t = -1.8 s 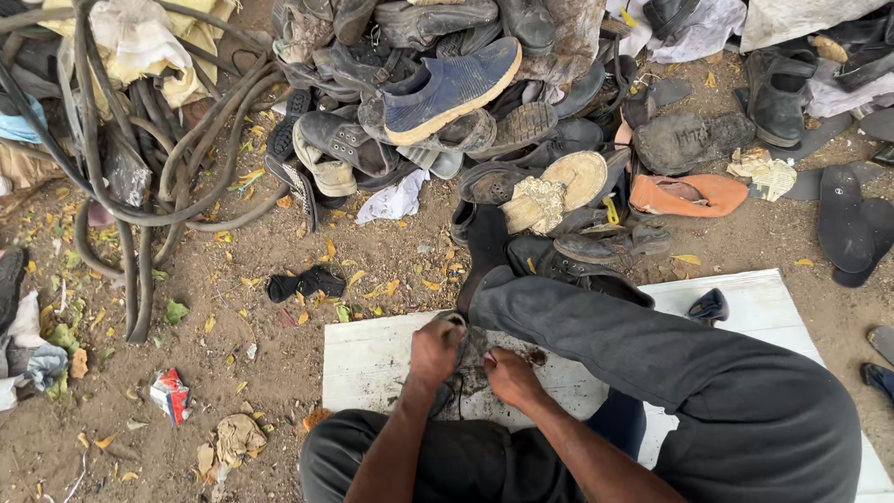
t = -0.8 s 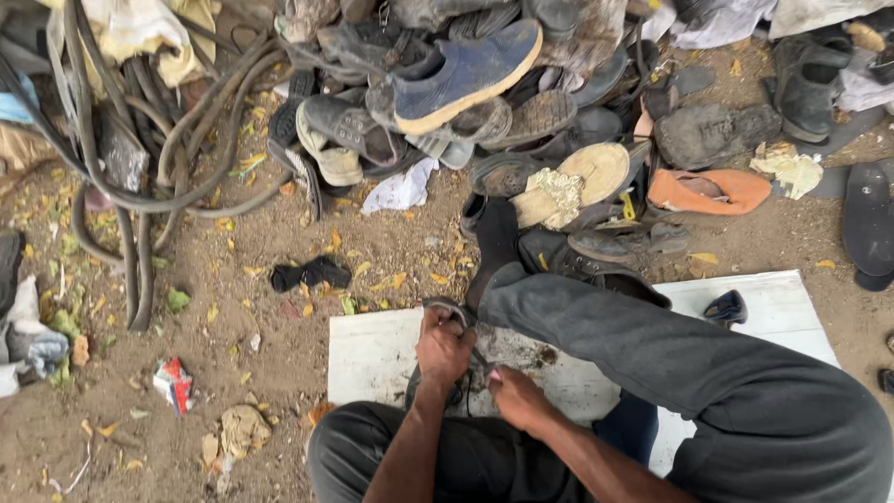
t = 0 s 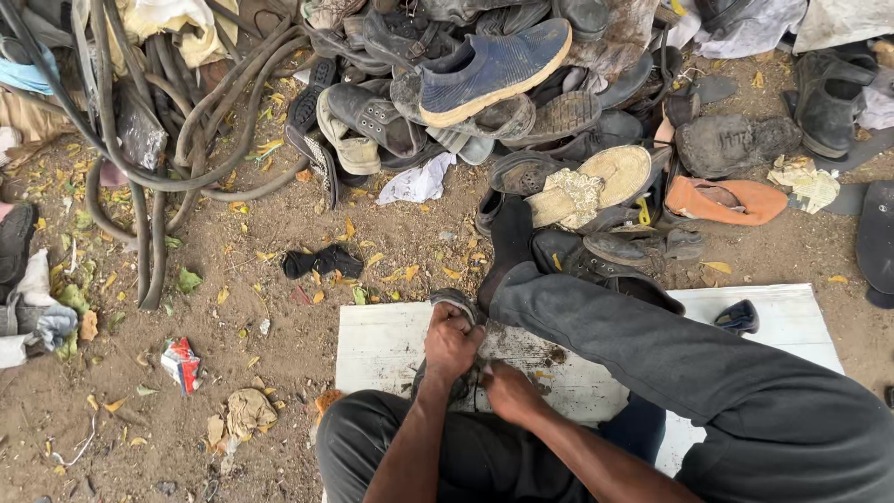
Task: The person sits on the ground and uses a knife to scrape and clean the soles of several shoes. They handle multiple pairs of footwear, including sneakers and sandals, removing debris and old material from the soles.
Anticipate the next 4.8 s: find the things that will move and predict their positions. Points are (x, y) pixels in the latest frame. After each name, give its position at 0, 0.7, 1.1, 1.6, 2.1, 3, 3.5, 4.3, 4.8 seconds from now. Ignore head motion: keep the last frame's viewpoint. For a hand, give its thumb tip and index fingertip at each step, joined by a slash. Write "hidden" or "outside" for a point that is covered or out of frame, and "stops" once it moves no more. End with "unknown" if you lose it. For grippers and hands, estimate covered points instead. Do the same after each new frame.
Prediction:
knife with pink handle: (482, 366) (501, 365) hidden hidden hidden (497, 405) (508, 411) (519, 392) (527, 380)
dusty black lace-up shoe: (447, 344) (460, 338) (460, 340) (462, 335) (463, 340) (472, 340) (483, 340) (484, 338) (478, 346)
left hand: (480, 328)/(471, 333) (496, 336)/(468, 321) (486, 325)/(462, 310) (487, 326)/(465, 315) (485, 322)/(465, 311) (477, 311)/(463, 317) (471, 303)/(464, 313) (458, 302)/(463, 316) (442, 324)/(437, 328)
right hand: (491, 384)/(493, 385) (505, 376)/(509, 383) (501, 357)/(502, 356) (497, 377)/(504, 386) (493, 395)/(495, 412) (492, 422)/(495, 440) (497, 419)/(496, 436) (481, 379)/(477, 387) (532, 413)/(533, 400)

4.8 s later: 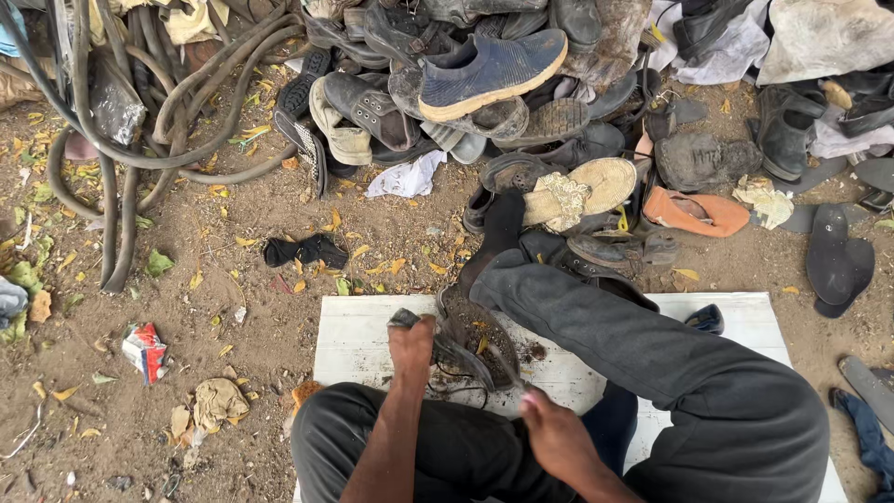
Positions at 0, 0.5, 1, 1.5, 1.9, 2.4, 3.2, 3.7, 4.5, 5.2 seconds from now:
knife with pink handle: (513, 377) (495, 410) (504, 402) (489, 328) hidden hidden (484, 325) (494, 326) (511, 328) (559, 318)
dusty black lace-up shoe: (464, 344) (471, 342) (472, 336) (467, 332) (461, 328) (456, 330) (461, 349) (435, 361) (484, 321) (437, 327)
left hand: (428, 321)/(423, 325) (462, 329)/(431, 325) (460, 312)/(451, 319) (451, 317)/(439, 310) (447, 323)/(437, 314) (448, 330)/(437, 322) (452, 347)/(440, 339) (429, 362)/(415, 348) (651, 317)/(644, 263) (425, 327)/(431, 342)
right hand: (517, 409)/(518, 396) (502, 419)/(505, 408) (518, 441)/(515, 424) (508, 353)/(501, 330) (478, 319)/(462, 289) (490, 336)/(477, 320) (509, 365)/(485, 335) (545, 371)/(521, 341) (544, 369)/(540, 357) (575, 355)/(571, 320)

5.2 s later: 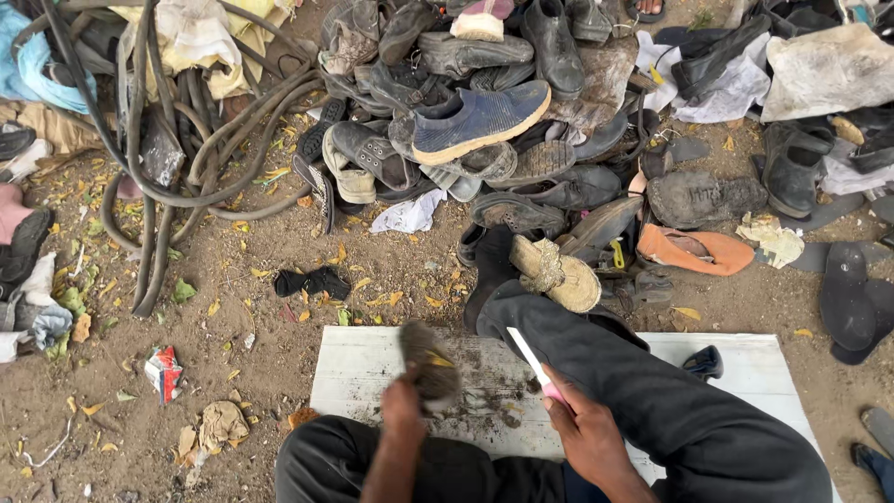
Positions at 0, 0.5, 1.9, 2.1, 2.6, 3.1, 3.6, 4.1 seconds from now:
knife with pink handle: (534, 363) (523, 366) (480, 382) (496, 377) (499, 377) (489, 386) (443, 332) (448, 348)
dusty black lace-up shoe: (427, 366) (274, 320) hidden hidden hidden hidden hidden hidden
cream sandal with woven strap: (556, 272) (556, 272) (452, 262) (380, 345) (432, 345) (402, 368) (396, 363) (394, 357)
left hand: (416, 365)/(422, 381) (269, 341)/(256, 338) (415, 267)/(403, 250) (371, 313)/(372, 309) (446, 333)/(427, 319) (455, 360)/(428, 332) (443, 344)/(428, 330) (421, 324)/(402, 324)
right hand: (546, 403)/(546, 366) (534, 401)/(533, 366) (500, 414)/(492, 379) (511, 414)/(506, 379) (507, 411)/(506, 376) (500, 412)/(498, 379) (461, 359)/(454, 335) (461, 378)/(457, 351)

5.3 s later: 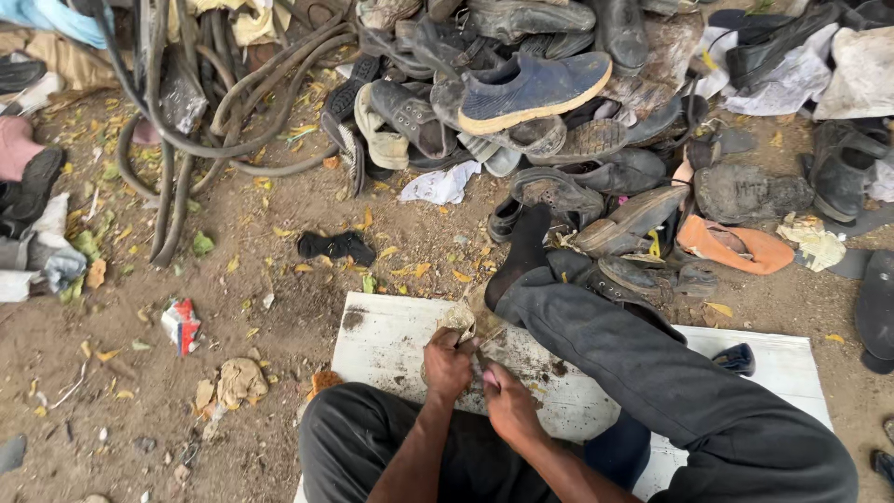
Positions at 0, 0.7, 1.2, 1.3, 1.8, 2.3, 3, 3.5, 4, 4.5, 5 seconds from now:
knife with pink handle: (483, 363) (469, 399) (484, 348) (476, 355) (433, 400) (455, 408) (520, 347) (511, 323) (475, 305) (488, 333) (514, 343)
cream sandal with woven strap: (461, 333) (469, 341) (460, 341) (461, 342) (448, 347) (448, 347) (478, 343) (477, 334) (459, 344) (460, 336) (459, 336)
left hand: (477, 339)/(469, 345) (439, 327)/(427, 319) (449, 333)/(453, 330) (442, 333)/(448, 331) (395, 321)/(396, 324) (599, 362)/(589, 309) (475, 369)/(460, 362) (466, 325)/(448, 341) (445, 339)/(442, 337) (443, 333)/(443, 332) (447, 334)/(447, 332)
right hand: (488, 389)/(483, 367) (478, 423)/(477, 396) (494, 376)/(491, 354) (483, 374)/(481, 354) (446, 410)/(437, 408) (488, 421)/(481, 408) (534, 376)/(537, 359) (522, 346)/(522, 327) (492, 330)/(487, 307) (501, 378)/(499, 341) (529, 396)/(529, 369)

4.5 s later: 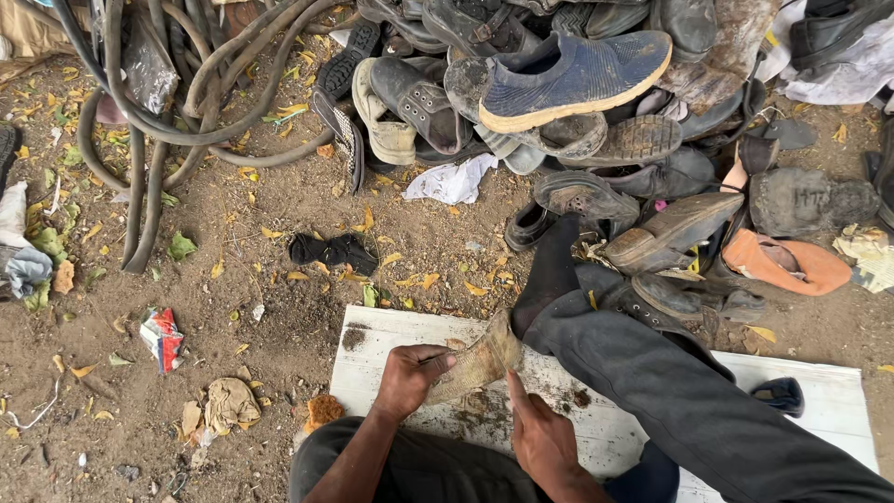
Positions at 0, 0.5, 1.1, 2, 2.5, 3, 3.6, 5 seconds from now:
knife with pink handle: (503, 356) (531, 367) (509, 343) (532, 392) (526, 386) (524, 369) (529, 372) (539, 411)
cream sandal with woven strap: (472, 363) (472, 361) (473, 362) (482, 368) (487, 358) (489, 358) (490, 359) (479, 360)
left hand: (454, 359)/(453, 356) (457, 359)/(458, 355) (465, 353)/(461, 353) (470, 346)/(451, 374) (473, 343)/(452, 369) (473, 339)/(456, 363) (478, 341)/(464, 358) (493, 361)/(461, 363)
right hand: (516, 406)/(514, 367) (547, 427)/(546, 396) (516, 381)/(521, 350) (539, 433)/(546, 398) (528, 429)/(539, 395) (525, 406)/(537, 372) (538, 420)/(542, 380) (553, 445)/(553, 409)

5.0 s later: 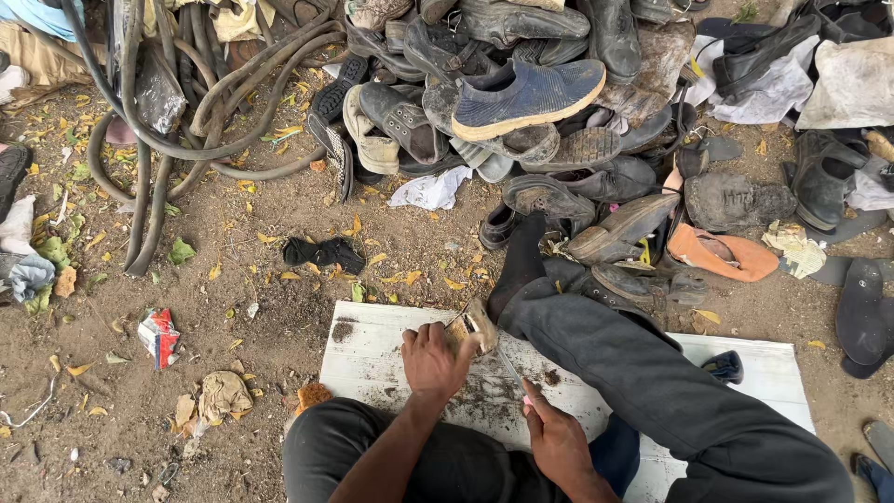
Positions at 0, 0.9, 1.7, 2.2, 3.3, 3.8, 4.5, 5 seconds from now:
knife with pink handle: (515, 379) (522, 363) (484, 346) (479, 344) (496, 360) (494, 347) (456, 352) (459, 361)
cream sandal with woven strap: (461, 337) (454, 337) (453, 331) (459, 328) (458, 335) (466, 337) (428, 347) (413, 382)
left hand: (473, 337)/(445, 341) (456, 338)/(447, 353) (462, 324)/(462, 339) (460, 320)/(462, 335) (457, 338)/(442, 334) (461, 339)/(456, 365) (394, 346)/(403, 351) (389, 390)/(399, 426)
right hand: (528, 408)/(528, 376) (536, 402)/(534, 372) (492, 370)/(489, 348) (483, 366)/(482, 344) (514, 385)/(510, 358) (502, 377)/(501, 350) (474, 385)/(465, 359) (475, 399)/(467, 375)

